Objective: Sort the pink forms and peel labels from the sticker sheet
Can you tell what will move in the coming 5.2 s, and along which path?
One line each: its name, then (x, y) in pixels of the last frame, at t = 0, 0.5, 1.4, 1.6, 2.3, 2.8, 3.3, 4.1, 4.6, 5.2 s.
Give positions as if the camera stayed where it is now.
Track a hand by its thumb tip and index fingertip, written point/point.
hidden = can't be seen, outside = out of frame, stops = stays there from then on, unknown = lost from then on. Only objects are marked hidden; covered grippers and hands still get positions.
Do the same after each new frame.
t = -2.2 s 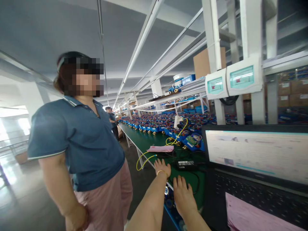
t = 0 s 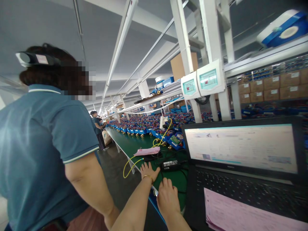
right hand: (164, 191)/(161, 184) (163, 189)/(162, 180) (163, 191)/(163, 177) stops

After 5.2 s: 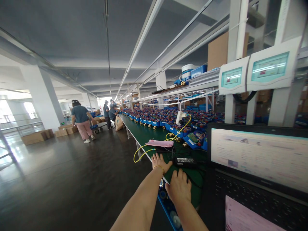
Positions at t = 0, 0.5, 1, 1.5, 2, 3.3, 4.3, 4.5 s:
right hand: (171, 183)/(176, 172) (171, 183)/(176, 172) (172, 183)/(176, 172) (177, 188)/(175, 171) (179, 184)/(177, 171) stops

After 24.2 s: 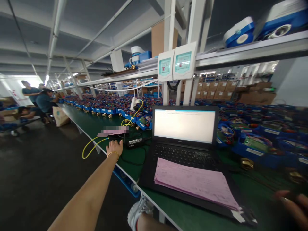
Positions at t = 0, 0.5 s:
left hand: (122, 141)/(118, 142) (121, 138)/(118, 136)

